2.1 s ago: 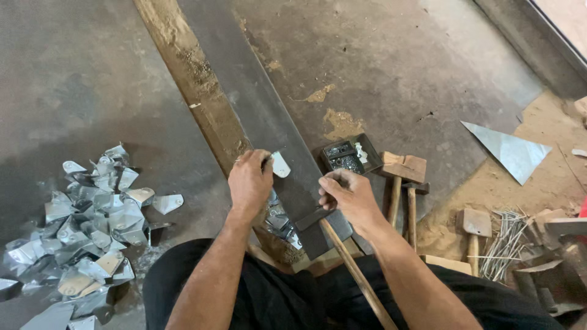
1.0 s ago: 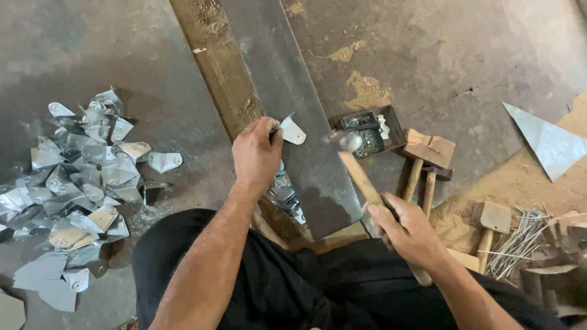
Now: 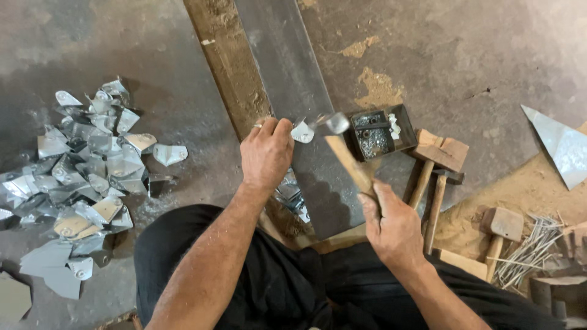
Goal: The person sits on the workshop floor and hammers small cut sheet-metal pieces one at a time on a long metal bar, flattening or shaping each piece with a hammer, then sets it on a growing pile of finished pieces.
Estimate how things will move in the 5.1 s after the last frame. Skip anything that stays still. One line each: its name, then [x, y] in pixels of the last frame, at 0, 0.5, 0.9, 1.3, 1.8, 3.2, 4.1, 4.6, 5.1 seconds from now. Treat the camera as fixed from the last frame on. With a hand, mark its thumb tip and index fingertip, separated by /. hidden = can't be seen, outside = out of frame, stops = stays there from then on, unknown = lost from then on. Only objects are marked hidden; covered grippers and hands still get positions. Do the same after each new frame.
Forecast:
steel hammer with long wooden handle: [349, 163] [341, 163] [373, 159] [360, 191] [375, 241] [375, 241] [360, 175] [348, 164] [361, 160]
bent sheet-metal corner piece: [301, 132] [300, 132] [301, 133] [288, 128] [304, 146] [286, 108] [297, 130] stops
left hand: [288, 133]/[286, 130] [289, 135]/[288, 128] [288, 134]/[286, 132] [284, 127]/[288, 121] [301, 139]/[301, 129] [284, 111]/[278, 107] [290, 127]/[286, 123] stops
right hand: [361, 196]/[368, 183] [356, 197]/[364, 191] [378, 195]/[381, 190] [366, 218]/[369, 223] [381, 180]/[375, 175] [306, 135]/[311, 133] [369, 203]/[373, 201] [359, 194]/[364, 188] [375, 186]/[369, 196]

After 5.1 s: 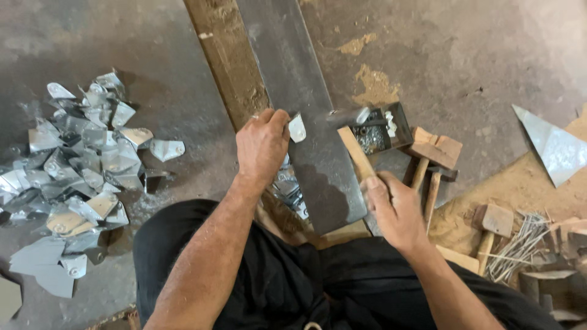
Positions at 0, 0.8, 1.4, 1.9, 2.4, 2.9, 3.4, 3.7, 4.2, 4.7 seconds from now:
steel hammer with long wooden handle: [359, 157] [367, 243] [367, 243] [367, 243] [367, 243] [367, 243] [367, 243] [370, 218] [362, 179] [346, 173]
bent sheet-metal corner piece: [295, 127] [169, 148] stops
bent sheet-metal corner piece: hidden hidden [259, 126] [241, 141] [293, 121] [320, 137] [301, 132] [303, 132] [304, 140] [304, 140]
left hand: [287, 127]/[285, 121] [254, 135]/[257, 127] [276, 135]/[261, 127] [248, 143]/[231, 111] [300, 132]/[292, 104] [312, 130]/[308, 125] [294, 131]/[293, 128] [296, 130]/[289, 127] [297, 135]/[294, 134] [295, 139]/[292, 136]
right hand: [372, 182]/[366, 192] [399, 217]/[390, 209] [373, 187]/[367, 186] [363, 185]/[358, 183] [324, 162]/[328, 161] [327, 148]/[323, 146] [334, 181]/[351, 181] [364, 237]/[379, 233] [370, 201]/[380, 199] [356, 198]/[367, 200]

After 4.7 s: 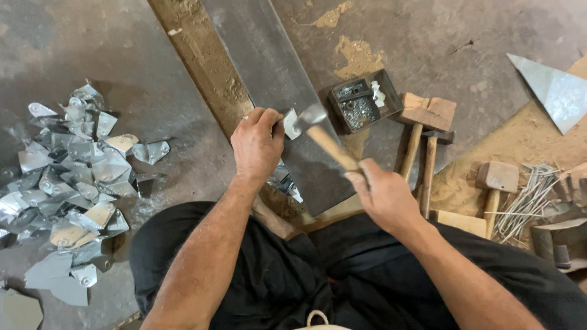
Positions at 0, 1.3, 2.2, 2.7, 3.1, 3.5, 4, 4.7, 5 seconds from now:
steel hammer with long wooden handle: [335, 150] [357, 216] [357, 216] [357, 216] [350, 152] [333, 145] [333, 147] [345, 163] [360, 218]
bent sheet-metal corner piece: [291, 124] [290, 130] [268, 88] [284, 113] [289, 121] [287, 121] [288, 120] [222, 116] [150, 172]
left hand: [282, 124]/[278, 122] [292, 128]/[287, 104] [269, 96]/[265, 95] [283, 112]/[277, 108] [283, 118]/[277, 117] [281, 120]/[277, 119] [278, 122]/[274, 121] [205, 123]/[209, 118] [244, 154]/[246, 145]
right hand: [351, 175]/[363, 176] [389, 170]/[379, 160] [294, 127]/[309, 128] [351, 192]/[367, 174] [365, 177]/[373, 179] [348, 168]/[358, 164] [348, 168]/[353, 167] [350, 179]/[359, 196] [385, 175]/[374, 168]

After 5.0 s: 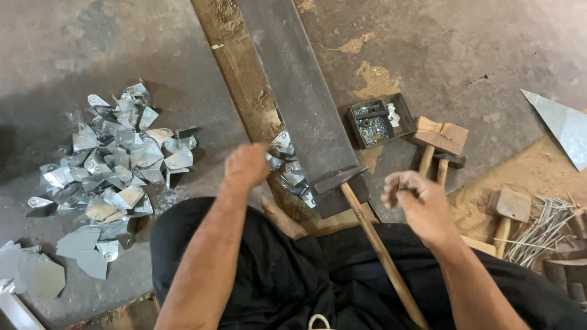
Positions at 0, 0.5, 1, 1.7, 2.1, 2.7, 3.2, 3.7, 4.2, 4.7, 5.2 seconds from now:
steel hammer with long wooden handle: [366, 225] [366, 225] [366, 225] [366, 225] [366, 225] [363, 155] [351, 149] [355, 143] [351, 163] [348, 206] [348, 206]
bent sheet-metal corner piece: [273, 161] [286, 139] [304, 110] [314, 112] [308, 123] [307, 129] [307, 130] [302, 125] [292, 122] [307, 137] [304, 105]
left hand: [262, 160]/[266, 152] [263, 158]/[258, 156] [303, 125]/[298, 122] [308, 117]/[305, 95] [300, 119]/[297, 114] [301, 126]/[298, 124] [300, 129]/[297, 124] [296, 125]/[293, 121] [287, 119]/[284, 113] [294, 123]/[302, 107] [296, 109]/[292, 102]
right hand: [395, 191]/[385, 184] [373, 194]/[367, 190] [327, 147]/[332, 143] [319, 143]/[323, 138] [343, 154]/[354, 149] [376, 181]/[379, 180] [361, 177]/[369, 174] [364, 173]/[366, 176] [360, 193]/[365, 200] [389, 182]/[383, 174] [337, 141]/[332, 135]

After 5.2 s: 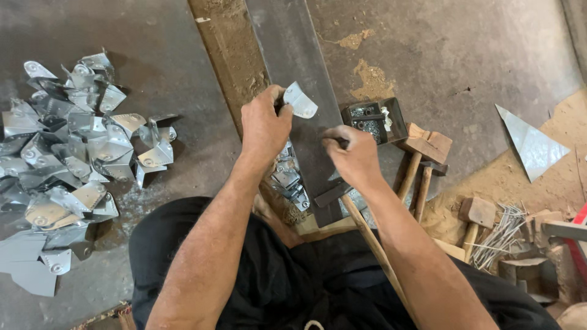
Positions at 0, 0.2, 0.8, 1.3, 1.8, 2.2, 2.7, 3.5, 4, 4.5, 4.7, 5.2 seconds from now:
steel hammer with long wooden handle: [366, 233] [366, 233] [367, 220] [373, 158] [352, 157] [349, 158] [364, 155] [352, 221] stops
bent sheet-metal corner piece: [299, 101] [300, 97] [305, 123] [306, 127] [304, 127] [304, 128] [299, 119] [157, 116] stops
bent sheet-metal corner piece: hidden hidden hidden hidden hidden hidden hidden hidden [240, 134] [263, 112] [271, 106] [286, 103]
left hand: [290, 104]/[286, 96] [290, 100]/[282, 97] [296, 120]/[289, 117] [292, 124]/[289, 124] [289, 125]/[288, 122] [287, 127]/[285, 123] [283, 119]/[281, 120] [243, 144]/[243, 131] [237, 128]/[229, 127] [264, 109]/[268, 109] [275, 116]/[269, 90] [278, 91]/[285, 88]
right hand: [328, 141]/[323, 134] [312, 137]/[310, 128] [359, 238]/[375, 233] [357, 179]/[359, 174] [345, 182]/[351, 176] [346, 177]/[350, 175] [337, 160]/[344, 158] [360, 147]/[360, 143] [352, 143]/[346, 134] [386, 126]/[386, 132] [394, 118]/[390, 118] [309, 143]/[313, 139]

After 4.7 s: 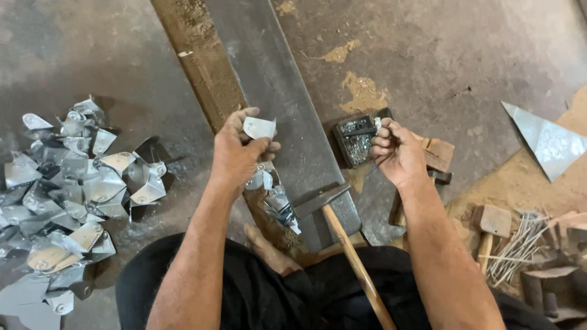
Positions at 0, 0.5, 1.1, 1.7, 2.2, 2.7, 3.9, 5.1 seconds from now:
steel hammer with long wooden handle: [347, 245] [347, 245] [347, 245] [348, 242] [348, 218] [338, 195] [337, 204] [386, 216]
bent sheet-metal corner piece: [260, 129] [274, 125] [315, 145] [296, 140] [295, 144] [295, 148] [297, 150] [284, 138]
left hand: [265, 139]/[257, 113] [264, 115]/[272, 110] [307, 140]/[306, 131] [289, 140]/[282, 135] [288, 143]/[278, 142] [284, 144]/[279, 144] [286, 152]/[282, 145] [275, 144]/[277, 123]
right hand: [392, 126]/[388, 127] [303, 161]/[308, 157] [318, 152]/[316, 161] [360, 258]/[379, 254] [365, 241]/[369, 245] [350, 223]/[357, 222] [343, 221]/[342, 241] [344, 215]/[347, 235]

